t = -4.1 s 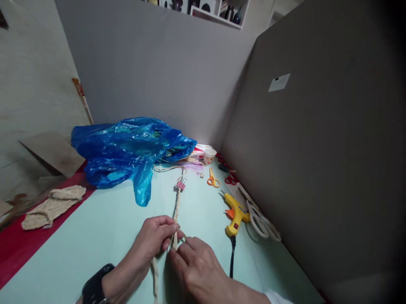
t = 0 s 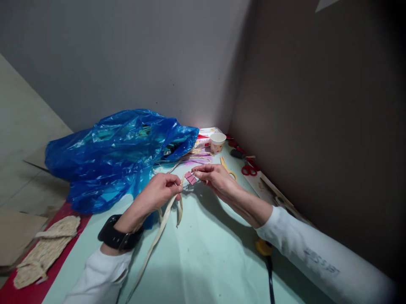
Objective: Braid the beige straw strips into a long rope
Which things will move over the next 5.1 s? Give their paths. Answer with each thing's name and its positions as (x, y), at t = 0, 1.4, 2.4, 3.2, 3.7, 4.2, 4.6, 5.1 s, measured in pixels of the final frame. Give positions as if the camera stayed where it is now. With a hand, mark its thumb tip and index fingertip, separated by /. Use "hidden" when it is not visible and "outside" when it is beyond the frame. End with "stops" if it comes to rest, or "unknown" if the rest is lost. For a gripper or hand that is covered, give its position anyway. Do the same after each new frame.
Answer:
beige braided straw rope: (183, 180) (184, 196) (187, 201) (188, 205) (190, 205) stops
pink binder clip: (191, 178) (185, 189) (189, 193) stops
left hand: (184, 188)/(181, 194) (187, 205)/(185, 211) (195, 205)/(196, 201) (185, 208)/(187, 216) (190, 227)/(197, 219) (191, 210)/(191, 217) (200, 218)/(196, 217) (195, 211)/(192, 217)
right hand: (193, 174)/(192, 172) (190, 185)/(187, 187) (189, 205)/(190, 215) (194, 209)/(193, 216) (194, 209)/(191, 214) (195, 208)/(197, 215) (196, 209)/(195, 214) (201, 211)/(197, 214)

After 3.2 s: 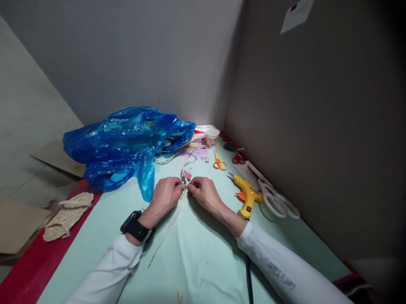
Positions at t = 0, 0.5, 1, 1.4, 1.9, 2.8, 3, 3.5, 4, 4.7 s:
left hand: (182, 185)/(184, 193) (186, 199)/(192, 196) (187, 183)/(187, 189) (194, 190)/(191, 191) (190, 188)/(188, 193) (189, 189)/(185, 194) (190, 189)/(185, 194) (188, 191)/(187, 198) (195, 203)/(199, 202) (194, 189)/(191, 192)
right hand: (190, 186)/(189, 192) (190, 187)/(187, 191) (191, 185)/(192, 190) (191, 186)/(190, 190) (196, 188)/(193, 191) (192, 175)/(194, 187) (193, 180)/(192, 191) (192, 189)/(192, 198) (190, 188)/(187, 195) (193, 190)/(185, 195)

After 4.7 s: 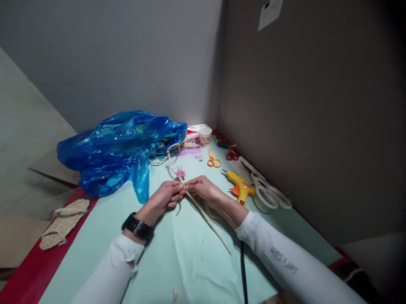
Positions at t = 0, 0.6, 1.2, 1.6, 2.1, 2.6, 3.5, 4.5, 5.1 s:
left hand: (187, 187)/(185, 191) (182, 190)/(176, 197) (182, 190)/(177, 195) (183, 193)/(179, 198) (179, 191)/(179, 202) (185, 201)/(189, 198) (188, 189)/(185, 193) (186, 193)/(186, 196) (188, 191)/(183, 197)
right hand: (187, 189)/(179, 194) (184, 192)/(185, 195) (183, 184)/(182, 183) (181, 188)/(182, 197) (186, 189)/(184, 198) unknown

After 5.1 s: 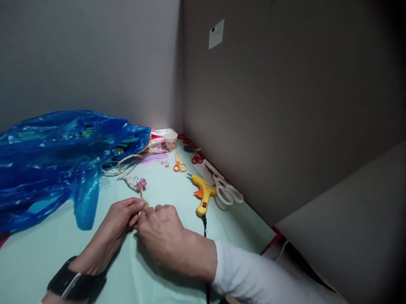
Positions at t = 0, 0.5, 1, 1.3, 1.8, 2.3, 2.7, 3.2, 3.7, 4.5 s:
loose beige straw strip: (216, 172) (216, 172) (216, 172) (216, 172) (216, 172) (216, 172) (223, 191) (207, 171) (173, 202) (166, 205)
left hand: (150, 202)/(144, 210) (149, 202)/(144, 212) (147, 203)/(141, 213) (147, 201)/(138, 215) (147, 198)/(139, 216) (146, 199)/(140, 217) (146, 200)/(139, 217) (146, 198)/(138, 216) (145, 200)/(142, 212) (145, 202)/(143, 211)
right hand: (146, 228)/(146, 227) (150, 213)/(149, 209) (155, 209)/(154, 210) (177, 200)/(175, 205) unknown

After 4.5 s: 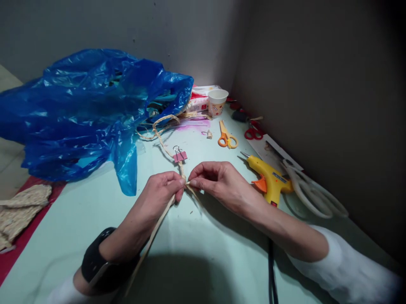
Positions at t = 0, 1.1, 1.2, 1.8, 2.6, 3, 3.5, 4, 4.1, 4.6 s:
loose beige straw strip: (213, 193) (191, 185) (191, 186) hidden hidden (200, 216) (201, 217) (205, 215) (206, 215) (210, 213)
left hand: (185, 182)/(183, 194) (187, 178)/(183, 194) (188, 179)/(185, 189) (186, 184)/(185, 195) (175, 186)/(182, 189) (172, 194)/(179, 197) (176, 205)/(184, 200) (180, 211)/(188, 204) (184, 209)/(188, 211) (189, 192)/(188, 198)
right hand: (193, 181)/(190, 183) (194, 185)/(191, 189) (195, 184)/(192, 190) (190, 186)/(189, 193) (190, 187)/(191, 192) (186, 188)/(185, 194) (186, 190)/(182, 194) (183, 188)/(181, 192) (184, 188)/(182, 192) (189, 186)/(185, 192)

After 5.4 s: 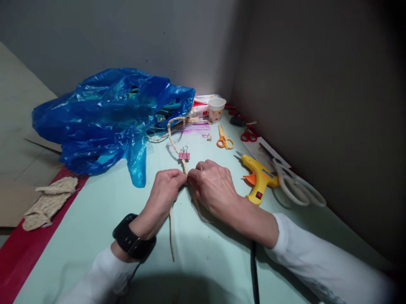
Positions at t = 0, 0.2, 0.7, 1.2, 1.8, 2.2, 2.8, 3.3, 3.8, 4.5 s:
loose beige straw strip: (233, 200) (240, 200) (244, 191) (243, 194) (218, 219) (199, 238) (179, 229) (181, 228) (177, 228) (171, 227)
left hand: (188, 179)/(184, 186) (186, 179)/(186, 186) (188, 179)/(188, 186) (189, 179)/(187, 185) (191, 183)/(192, 187) (191, 181)/(188, 186) (190, 180)/(188, 186) (181, 182)/(183, 194) (195, 193)/(195, 200) (192, 177)/(190, 184)
right hand: (196, 179)/(192, 183) (197, 184)/(193, 186) (199, 184)/(195, 185) (195, 185)/(191, 188) (198, 188)/(197, 196) (193, 179)/(192, 184) (192, 177)/(190, 185) (191, 177)/(188, 186) (188, 177)/(187, 184) (195, 179)/(191, 188)

